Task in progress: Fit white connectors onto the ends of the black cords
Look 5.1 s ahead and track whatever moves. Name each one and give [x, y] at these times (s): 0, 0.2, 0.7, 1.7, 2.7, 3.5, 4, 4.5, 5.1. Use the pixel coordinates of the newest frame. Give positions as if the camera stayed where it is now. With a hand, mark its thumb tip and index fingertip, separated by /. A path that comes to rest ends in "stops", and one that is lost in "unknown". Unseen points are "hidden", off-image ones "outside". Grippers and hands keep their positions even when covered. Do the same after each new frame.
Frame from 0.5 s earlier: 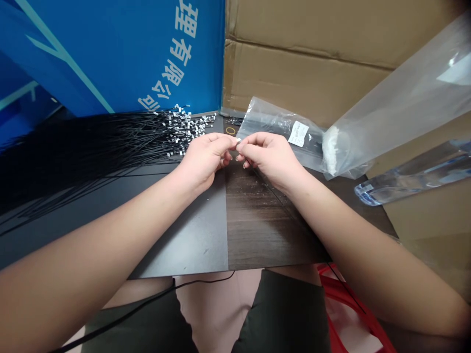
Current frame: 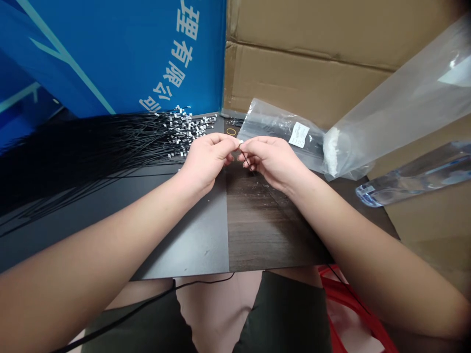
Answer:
thin black cord: [288, 216] [285, 219] [280, 228] [288, 220] stops

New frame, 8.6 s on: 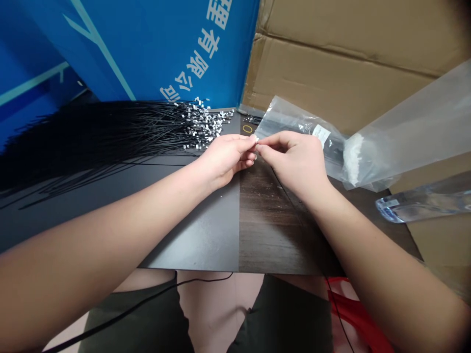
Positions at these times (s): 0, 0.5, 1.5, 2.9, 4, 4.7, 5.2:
right hand: [261, 149]/[256, 149] [261, 149]/[256, 147] [257, 149]/[260, 146] [254, 149]/[258, 152] [261, 154]/[260, 154] [265, 156]/[261, 157] [264, 155]/[262, 159]

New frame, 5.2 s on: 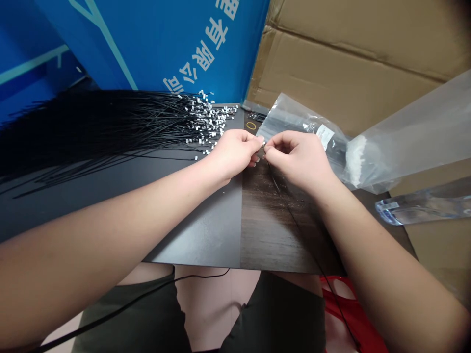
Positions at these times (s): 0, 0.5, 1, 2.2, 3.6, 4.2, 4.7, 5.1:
left hand: [263, 139]/[261, 149] [263, 141]/[262, 151] [265, 141]/[260, 150] [264, 135]/[260, 145] [262, 135]/[261, 144] [266, 131]/[262, 143] stops
right hand: [268, 152]/[267, 156] [268, 153]/[266, 158] [266, 151]/[265, 157] [264, 151]/[265, 152] [265, 144]/[266, 148] [263, 145]/[264, 148] stops

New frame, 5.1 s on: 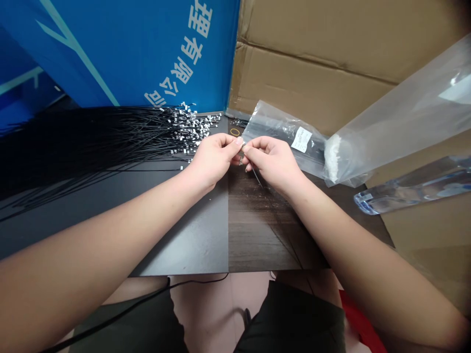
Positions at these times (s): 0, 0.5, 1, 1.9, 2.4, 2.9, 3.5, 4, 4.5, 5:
thin black cord: [280, 226] [278, 234] [260, 235] [246, 244] [223, 246] [224, 246] [224, 246] [223, 248] [221, 246] [204, 246]
left hand: [248, 137]/[243, 150] [245, 143]/[239, 154] [249, 147]/[245, 152] [242, 150]/[241, 157] [244, 150]/[242, 156] [242, 150]/[242, 155] [242, 152]/[242, 157] [249, 150]/[244, 158] stops
right hand: [242, 149]/[245, 154] [247, 150]/[239, 148] [251, 143]/[247, 145] stops

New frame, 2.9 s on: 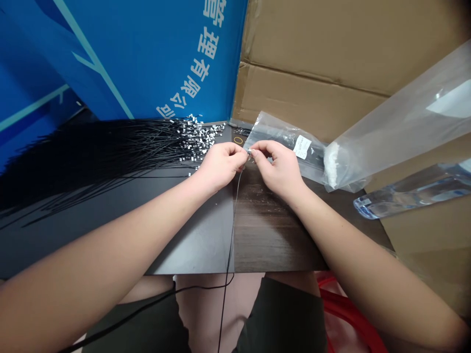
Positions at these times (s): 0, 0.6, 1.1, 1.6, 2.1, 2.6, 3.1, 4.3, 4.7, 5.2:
thin black cord: [230, 247] [230, 248] [230, 249] [227, 248] [211, 247] [210, 245] [211, 245] [213, 241] stops

